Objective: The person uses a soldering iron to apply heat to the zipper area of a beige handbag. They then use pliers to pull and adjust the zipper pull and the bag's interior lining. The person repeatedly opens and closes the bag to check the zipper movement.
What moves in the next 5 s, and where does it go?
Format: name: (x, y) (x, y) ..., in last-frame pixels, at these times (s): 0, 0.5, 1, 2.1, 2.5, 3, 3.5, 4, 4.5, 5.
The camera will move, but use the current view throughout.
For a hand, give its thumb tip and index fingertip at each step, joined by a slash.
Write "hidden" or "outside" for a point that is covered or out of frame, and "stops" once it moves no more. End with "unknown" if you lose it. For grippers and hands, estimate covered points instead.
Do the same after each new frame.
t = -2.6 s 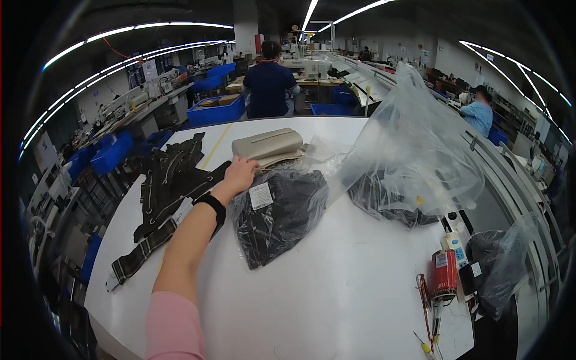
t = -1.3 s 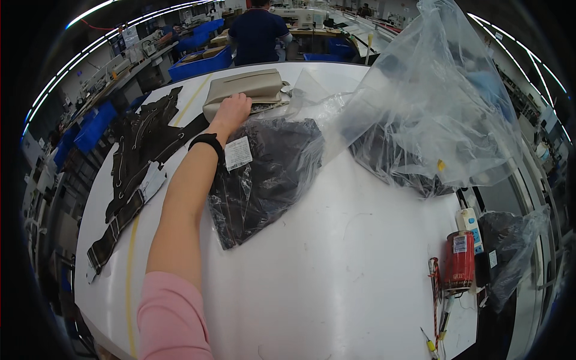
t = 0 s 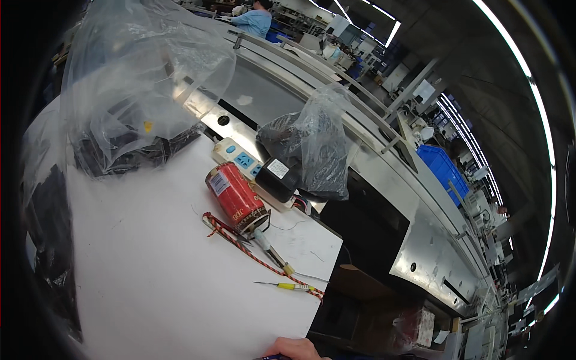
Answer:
blue thread snips with orange cord: (273, 357) outside (259, 359) (212, 341) (231, 347) (220, 353) outside stops
right hand: outside/(270, 356) outside/(257, 357) (254, 355)/(256, 351) (223, 337)/(210, 311) (236, 341)/(230, 311) (227, 345)/(212, 331) (266, 285)/(257, 279) (241, 144)/(238, 136) (218, 142)/(231, 144) (217, 140)/(225, 134)

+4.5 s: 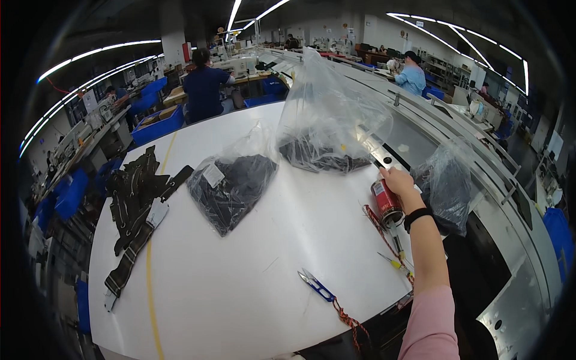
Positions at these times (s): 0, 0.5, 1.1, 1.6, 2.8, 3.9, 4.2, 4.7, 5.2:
taped pen-style soldering iron: (397, 242) (397, 242) (398, 227) (413, 281) outside outside outside outside outside
right hand: (380, 169)/(389, 175) (380, 167)/(386, 166) (399, 227)/(408, 222) (424, 275)/(429, 268) outside (336, 353)/(328, 358) outside outside/(279, 359) outside

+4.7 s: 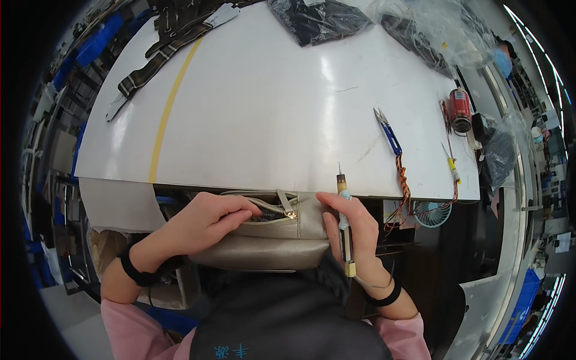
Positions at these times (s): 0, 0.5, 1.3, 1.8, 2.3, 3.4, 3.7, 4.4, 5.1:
beige handbag: (263, 231) (269, 250) (257, 247) (254, 248) (250, 247) (246, 247) (246, 247) (262, 252) (298, 260)
taped pen-style soldering iron: (345, 220) (341, 230) (325, 232) (320, 235) (314, 234) (309, 237) (311, 236) (357, 245) (380, 291)
left hand: (248, 221)/(256, 214) (286, 245)/(294, 238) (278, 238)/(285, 243) (271, 236)/(279, 242) (262, 231)/(271, 235) (270, 244)/(279, 252) (267, 242)/(276, 245) (231, 289)/(234, 274) (324, 291)/(331, 281)
right hand: (330, 212)/(325, 197) (326, 219)/(325, 207) (310, 218)/(311, 209) (307, 221)/(306, 212) (300, 227)/(298, 209) (294, 225)/(292, 215) (297, 226)/(294, 214) (329, 234)/(329, 224) (341, 320)/(371, 283)

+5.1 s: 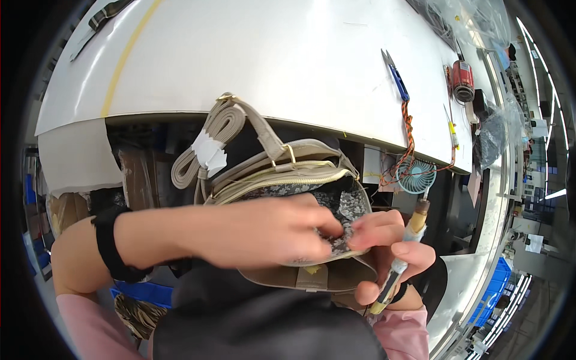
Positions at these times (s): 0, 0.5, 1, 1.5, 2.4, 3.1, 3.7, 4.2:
beige handbag: (288, 211) (299, 202) (329, 212) (313, 214) (316, 193) (322, 199) stops
taped pen-style soldering iron: (400, 257) (412, 252) (427, 237) (407, 247) (425, 241) (427, 239) stops
left hand: (327, 257)/(329, 243) (341, 190)/(331, 173) (331, 186)/(327, 182) (346, 191)/(335, 195) (332, 177)/(331, 185) (352, 182)/(346, 176) (345, 183)/(345, 183) (349, 182)/(348, 177)
right hand: (346, 295)/(391, 246) (394, 257)/(413, 242) (436, 232)/(428, 216) (413, 247)/(407, 226) (434, 230)/(424, 220) (435, 226)/(426, 218) stops

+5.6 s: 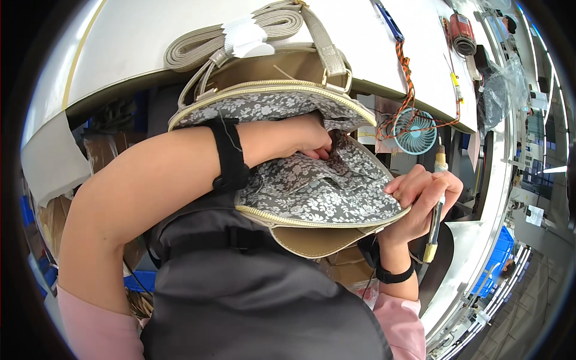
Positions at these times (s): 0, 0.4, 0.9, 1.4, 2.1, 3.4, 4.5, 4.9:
beige handbag: (297, 155) (291, 155) (291, 149) (280, 152) (292, 148) (283, 151) (198, 162) (210, 156)
taped pen-style soldering iron: (437, 203) (436, 204) (435, 202) (434, 200) (434, 197) (425, 202) (369, 203) (349, 166)
left hand: (334, 146)/(331, 146) (339, 143)/(332, 146) (325, 151)/(320, 154) (324, 148)/(310, 158) (330, 151)/(324, 150) (315, 148)/(335, 133) (178, 192)/(206, 155) (210, 183)/(209, 158)

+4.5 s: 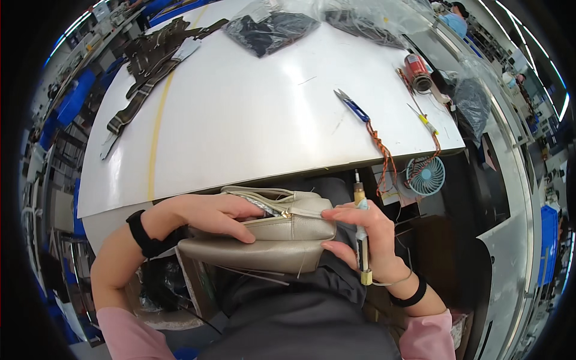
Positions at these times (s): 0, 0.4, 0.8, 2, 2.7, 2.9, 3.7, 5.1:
beige handbag: (265, 230) (271, 228) (280, 227) (283, 219) (284, 213) (278, 216) (273, 222) (272, 222)
taped pen-style soldering iron: (363, 231) (350, 216) (358, 209) (358, 200) (348, 203) (346, 205) (380, 197) (358, 200)
left hand: (256, 247)/(267, 230) (273, 243)/(270, 229) (306, 217)/(301, 202) (296, 208)/(309, 194) (269, 216)/(267, 212) (259, 223)/(264, 213) (302, 196)/(297, 196) (301, 198)/(295, 198)
right hand: (324, 240)/(338, 216) (322, 212)/(326, 203) (327, 207)/(336, 191) (335, 194)/(338, 182) (321, 212)/(327, 186) (319, 213)/(325, 188) (363, 195)/(355, 176) (332, 204)/(332, 197)

